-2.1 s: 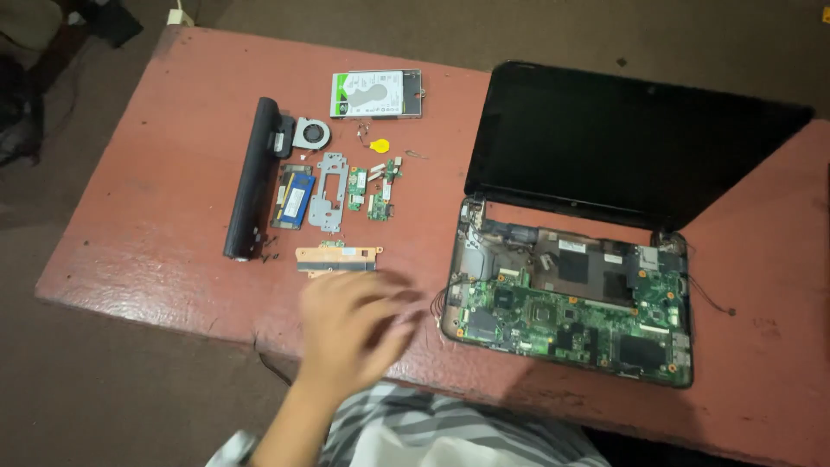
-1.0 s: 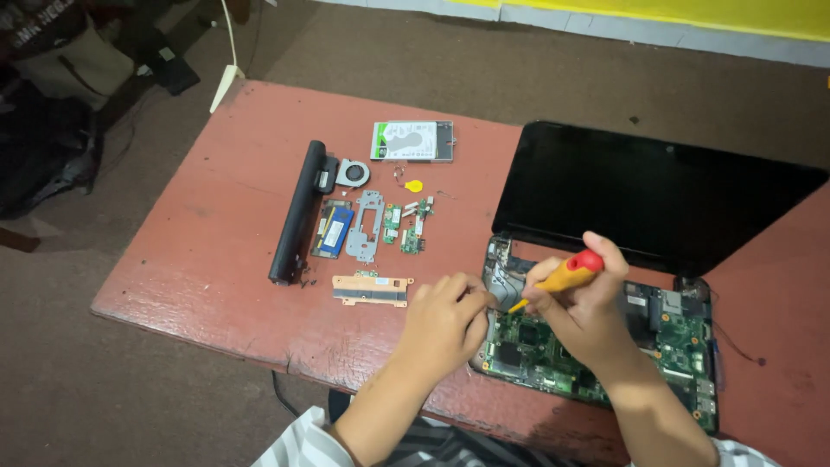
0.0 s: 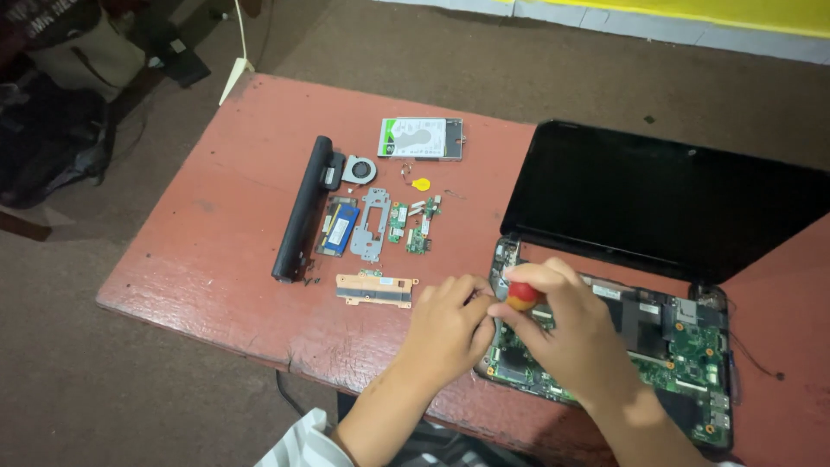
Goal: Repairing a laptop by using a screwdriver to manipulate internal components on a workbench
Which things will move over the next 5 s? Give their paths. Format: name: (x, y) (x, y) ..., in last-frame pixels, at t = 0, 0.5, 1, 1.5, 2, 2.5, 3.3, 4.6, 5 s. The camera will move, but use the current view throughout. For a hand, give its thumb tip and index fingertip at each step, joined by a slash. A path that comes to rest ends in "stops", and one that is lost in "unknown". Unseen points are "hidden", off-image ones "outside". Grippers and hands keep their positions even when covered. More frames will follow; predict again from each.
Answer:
yellow screwdriver with red cap: (520, 300) (524, 300) (522, 282) (537, 294) (532, 285) (531, 304) (530, 293) (543, 298) (535, 297)
right hand: (495, 317)/(514, 275) (502, 304)/(508, 279) (513, 289)/(507, 252) (547, 263)/(539, 263) (540, 277)/(532, 264) (529, 265)/(542, 269) (533, 266)/(524, 273) (549, 270)/(559, 268) (543, 279)/(534, 263)

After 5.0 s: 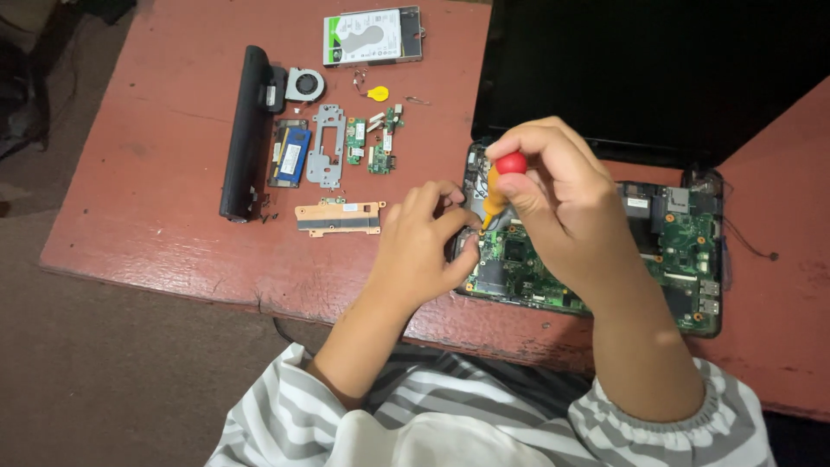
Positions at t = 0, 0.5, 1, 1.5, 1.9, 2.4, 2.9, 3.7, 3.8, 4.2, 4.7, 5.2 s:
yellow screwdriver with red cap: (498, 195) (497, 200) (492, 198) (501, 200) (494, 196) (502, 190) (517, 195) (638, 229) (641, 230) (636, 229) (623, 226) (537, 257)
left hand: (473, 239)/(475, 224) (472, 239)/(476, 225) (473, 239)/(475, 224) (471, 241)/(473, 224) (470, 240)/(473, 223) (471, 240)/(473, 223) (475, 238)/(477, 224) (447, 219)/(453, 207) (361, 210)/(365, 195) (256, 204)/(263, 217) (375, 252)/(372, 213) (477, 297)/(473, 258)
right hand: (505, 171)/(496, 155) (486, 182)/(491, 187) (492, 185)/(495, 165) (489, 173)/(501, 167) (487, 184)/(510, 156) (518, 176)/(493, 157) (508, 189)/(513, 161) (680, 228)/(717, 215) (681, 229)/(719, 217) (682, 227)/(717, 215) (670, 225)/(699, 199) (542, 266)/(569, 224)

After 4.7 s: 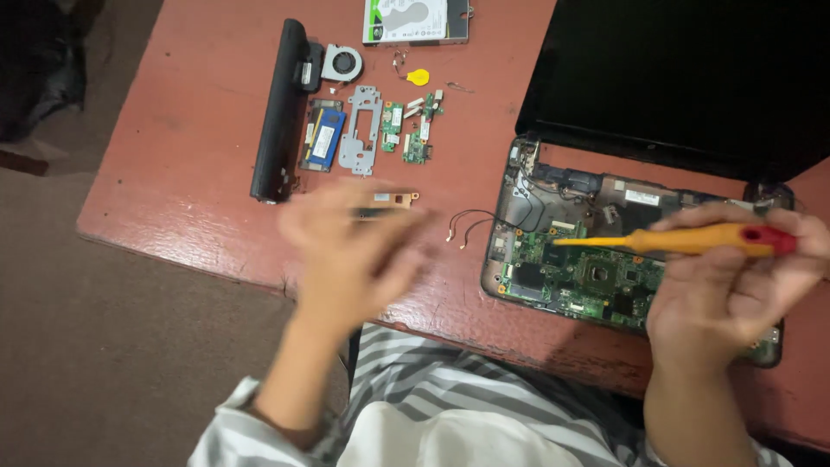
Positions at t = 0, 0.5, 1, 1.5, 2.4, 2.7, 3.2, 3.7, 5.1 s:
yellow screwdriver with red cap: (681, 241) (585, 269) (556, 274) (525, 281) (513, 281) (530, 284) (518, 274) (557, 310) (535, 293)
left hand: (406, 246)/(406, 205) (508, 301)/(507, 260) (507, 303)/(506, 261) (506, 304)/(503, 261) (504, 309)/(502, 258) (505, 314)/(502, 260) (507, 312)/(503, 262) (514, 312)/(506, 261) (506, 310)/(505, 260)
right hand: (738, 247)/(775, 220) (589, 279)/(626, 238) (551, 287)/(572, 245) (516, 294)/(534, 245) (526, 280)/(498, 241) (539, 277)/(522, 272) (522, 272)/(544, 260) (603, 311)/(550, 293) (543, 274)/(560, 273)

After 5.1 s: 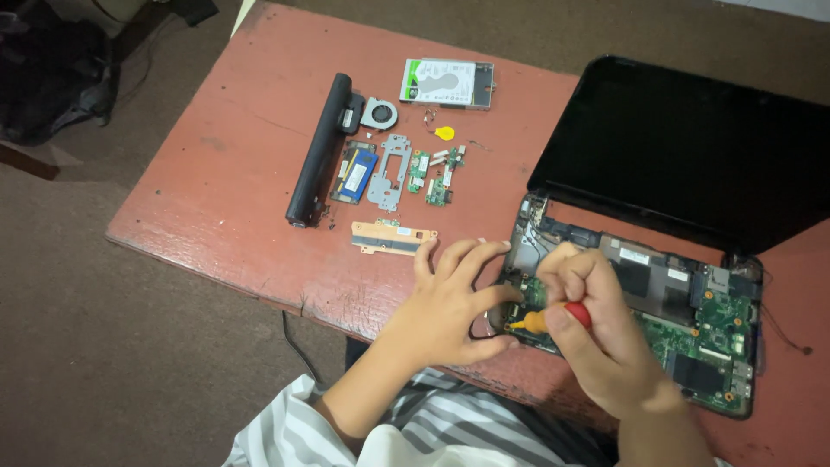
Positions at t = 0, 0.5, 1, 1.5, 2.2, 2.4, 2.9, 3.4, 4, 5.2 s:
yellow screwdriver with red cap: (549, 320) (545, 312) (567, 315) (552, 308) (554, 325) (541, 323) (541, 319) (532, 313) (534, 320) (601, 316)
left hand: (513, 343)/(514, 296) (516, 345)/(514, 296) (519, 347)/(516, 297) (519, 344)/(516, 296) (521, 347)/(518, 297) (519, 351)/(516, 299) (517, 347)/(512, 298) (518, 346)/(518, 290) (519, 343)/(512, 296) (508, 314)/(502, 310)
right hand: (557, 304)/(572, 305) (567, 317)/(539, 290) (596, 316)/(562, 300) (577, 304)/(543, 292) (555, 331)/(559, 316) (537, 334)/(540, 305) (533, 331)/(540, 303) (525, 318)/(521, 304) (532, 332)/(533, 300) (632, 337)/(661, 305)

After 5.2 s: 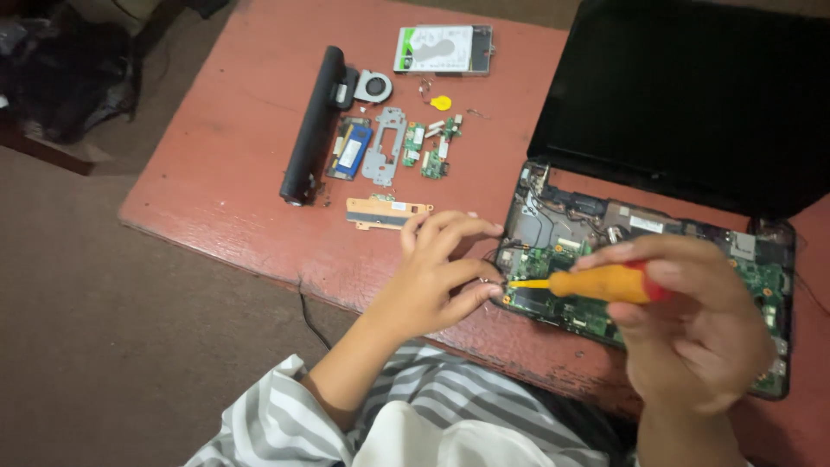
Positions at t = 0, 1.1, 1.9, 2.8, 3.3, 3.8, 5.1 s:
yellow screwdriver with red cap: (590, 283) (766, 260) (821, 360) (774, 369) (745, 369) (763, 367) (782, 373)
left hand: (500, 287)/(496, 283) (304, 202)/(315, 200) (626, 360)/(638, 301) (620, 356)/(628, 296) stops
right hand: (625, 304)/(655, 267) outside/(820, 240) outside (751, 384)/outside (710, 385)/(783, 350) (804, 395)/(783, 375) outside

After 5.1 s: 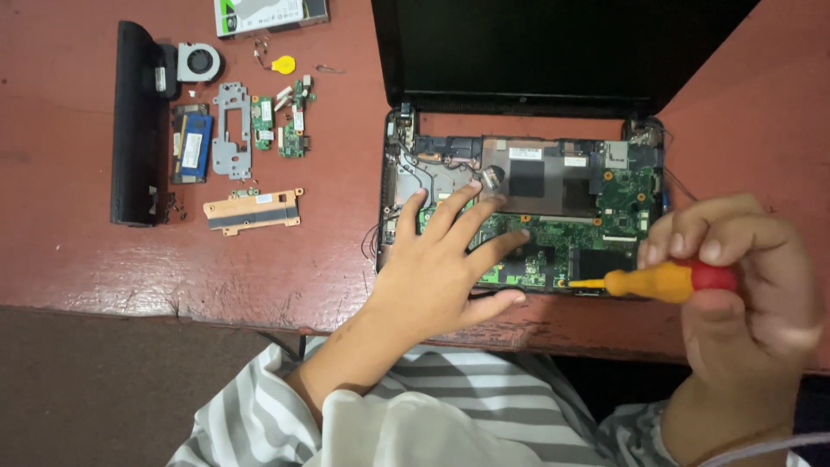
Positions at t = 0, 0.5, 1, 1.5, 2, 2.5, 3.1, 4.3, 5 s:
yellow screwdriver with red cap: (655, 283) (652, 286) (664, 293) (647, 297) (630, 286) (641, 290) (650, 284) stops
right hand: (711, 293)/(710, 265) (725, 290)/(673, 291) (756, 300)/(728, 283) (722, 323)/(683, 299) (743, 307)/(692, 302) (653, 307)/(698, 275) (732, 295)/(702, 288) (703, 287)/(682, 274) (698, 307)/(703, 263)

